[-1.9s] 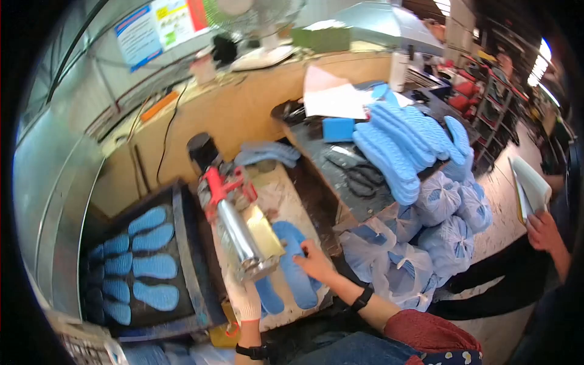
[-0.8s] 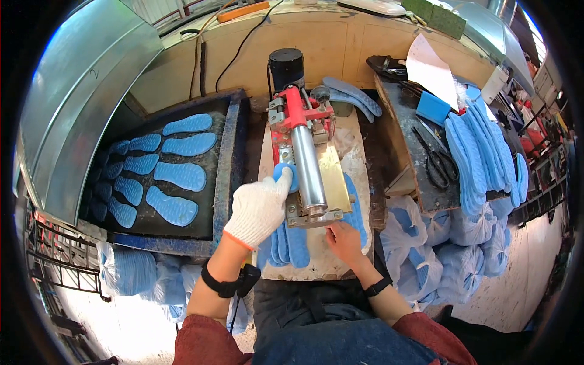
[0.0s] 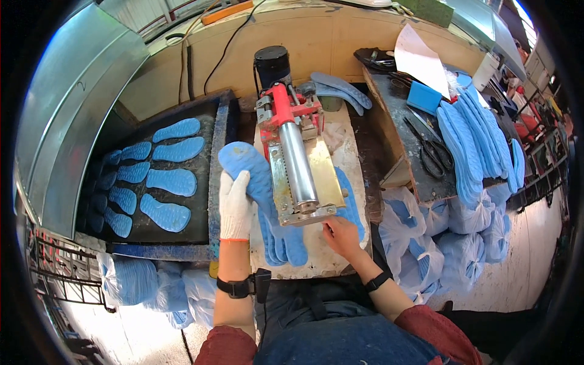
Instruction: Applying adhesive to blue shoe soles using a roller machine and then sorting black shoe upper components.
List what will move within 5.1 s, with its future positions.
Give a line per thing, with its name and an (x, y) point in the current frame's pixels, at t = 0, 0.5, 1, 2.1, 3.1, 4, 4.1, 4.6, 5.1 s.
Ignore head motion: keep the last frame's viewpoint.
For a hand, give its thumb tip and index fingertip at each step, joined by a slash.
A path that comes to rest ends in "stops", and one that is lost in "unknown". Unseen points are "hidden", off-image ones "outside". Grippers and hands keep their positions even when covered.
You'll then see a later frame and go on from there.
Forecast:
blue shoe sole: (253, 177) (245, 194) (242, 165) (239, 200) (249, 179) (289, 256) (289, 258) (275, 269) (284, 262)
left hand: (244, 172)/(243, 156) (260, 213)/(245, 196) (243, 177)/(238, 167) (223, 198)/(215, 187) (257, 187)/(253, 174) (285, 269)/(285, 251) (286, 271)/(283, 252) (277, 277)/(272, 267) (277, 268)/(273, 245)
right hand: (326, 227)/(326, 223) (311, 231)/(312, 224) (316, 231)/(319, 227) (328, 233)/(328, 230) (328, 232)/(328, 228) (306, 261)/(289, 254) (302, 271)/(286, 258) (304, 282)/(270, 260) (321, 286)/(273, 257)

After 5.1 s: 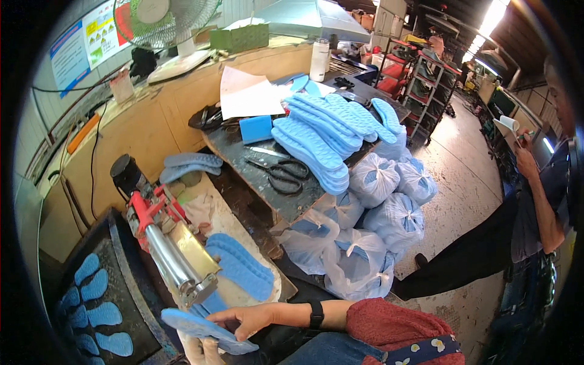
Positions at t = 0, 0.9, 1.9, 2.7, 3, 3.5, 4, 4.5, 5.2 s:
blue shoe sole: (208, 330) (240, 262) (257, 264) (258, 270) (258, 267) (248, 231) (178, 255) (198, 304) (144, 311)
blue shoe sole: (213, 302) (213, 302) (213, 302) (213, 302) (213, 302) (213, 302) (213, 302) (225, 287) (243, 266)
left hand: (209, 338)/(195, 322) (135, 305)/(131, 298) (161, 302)/(148, 297) (161, 302)/(143, 296) (159, 301)/(140, 296) (160, 304)/(137, 297) (144, 266)/(123, 239) (170, 310)/(179, 291) (124, 329)/(128, 318)
right hand: (239, 335)/(199, 331) (243, 254)/(232, 253) (253, 249)/(246, 251) (251, 253)/(245, 255) (252, 251)/(244, 253) (248, 242)/(240, 221) (205, 236)/(191, 206) (228, 289)/(220, 273) (241, 246)/(235, 234)

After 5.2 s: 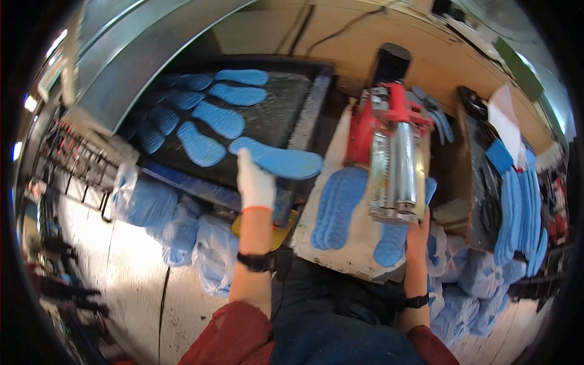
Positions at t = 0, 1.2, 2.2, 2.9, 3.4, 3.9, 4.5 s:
blue shoe sole: (276, 160) (259, 155) stops
blue shoe sole: (406, 228) (319, 188) (279, 130) (286, 129) stops
blue shoe sole: hidden hidden (423, 199) (376, 176) (306, 157) (296, 102) (302, 100)
blue shoe sole: (345, 208) (345, 208) (345, 208) (345, 208) (345, 208) (425, 213) (404, 168)
left hand: (241, 153)/(255, 149) (286, 164)/(315, 163) (299, 183)/(300, 135) (348, 174)/(351, 156) (278, 136)/(307, 134) (294, 104)/(282, 83) (361, 114)/(362, 117)
right hand: (412, 212)/(417, 199) (387, 221)/(395, 209) (415, 215)/(417, 206) (389, 226)/(387, 222) (363, 211)/(371, 200) (430, 219)/(430, 209) (440, 208)/(445, 199)

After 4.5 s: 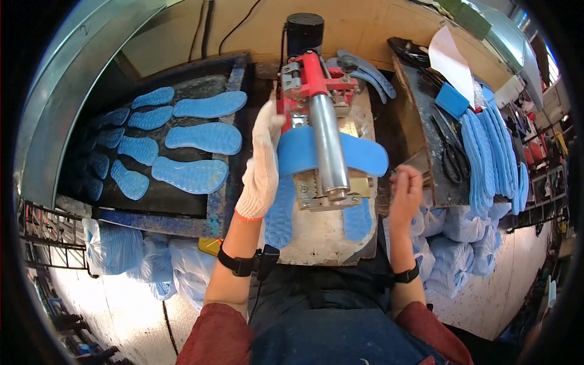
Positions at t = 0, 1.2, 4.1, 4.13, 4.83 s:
blue shoe sole: (330, 151) (211, 78) hidden hidden (194, 82)
left hand: (264, 103)/(277, 103) (220, 60)/(219, 68) (316, 218)/(317, 204) (319, 218)/(319, 203) (396, 294)/(428, 278)
right hand: (395, 176)/(399, 164) (343, 203)/(349, 187) (407, 203)/(409, 197) (407, 206)/(411, 197) (409, 308)/(440, 290)

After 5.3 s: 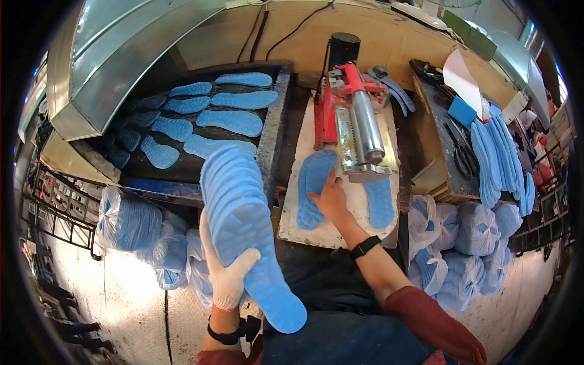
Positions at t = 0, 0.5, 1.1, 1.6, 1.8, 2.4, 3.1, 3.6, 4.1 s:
small pile of blue soles: (313, 187) (333, 207) (344, 208) (355, 199) stops
stack of blue soles: (245, 233) (301, 203) (297, 201) (296, 189) stops
stack of blue soles: hidden hidden (429, 219) (429, 219) (429, 219) (429, 219) (416, 231) (405, 233) (427, 225)
translucent white plastic bag: (423, 224) (423, 224) (423, 224) (423, 224) (423, 224) (417, 248) (412, 238) (406, 233) (417, 236)
left hand: (257, 255)/(212, 211) (307, 195)/(275, 171) (311, 183)/(309, 164) (386, 226)/(394, 211) (432, 240)/(438, 231) (421, 224)/(433, 219) (425, 212)/(418, 212) (425, 216)/(422, 215) (408, 207)/(409, 203)
right hand: (310, 194)/(333, 170) (327, 203)/(326, 195) (335, 201)/(350, 188) (420, 214)/(420, 216) (407, 231)/(409, 230) (389, 263)/(387, 259) (398, 237)/(411, 233) (385, 231)/(399, 223) (412, 236)/(423, 226)

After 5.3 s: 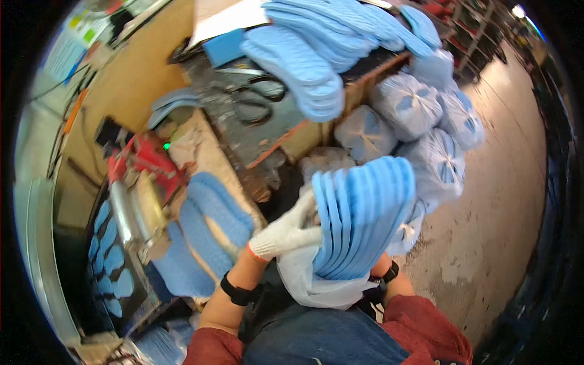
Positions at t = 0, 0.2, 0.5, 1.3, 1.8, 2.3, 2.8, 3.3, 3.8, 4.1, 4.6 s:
stack of blue soles: (361, 219) (296, 254) (229, 302) (257, 266) (211, 175) (203, 141) (201, 145) stops
translucent white plastic bag: (321, 278) (293, 315) (266, 342) (244, 333) (287, 298) (266, 280) (260, 282) (245, 294) (251, 303) (273, 302) (283, 273)
blue shoe sole: hidden hidden hidden hidden hidden hidden hidden hidden (322, 264) (311, 268) (335, 254)
left hand: (326, 228)/(323, 195) (272, 257)/(291, 232) (264, 259)/(277, 218) (290, 279)/(253, 232) (277, 305)/(277, 301) (270, 307)/(268, 303) (261, 291)/(263, 286) (231, 264)/(240, 264) (210, 291)/(216, 289) (244, 297)/(248, 293) (242, 268)/(243, 267)
right hand: (374, 252)/(364, 237) (329, 230)/(323, 214) (271, 271)/(272, 241) (295, 262)/(305, 195) (194, 159)/(205, 114) (193, 141)/(201, 107) (235, 148)/(238, 133) (318, 278)/(314, 276) (346, 271)/(329, 260) (337, 269)/(325, 247) (382, 255)/(377, 239)

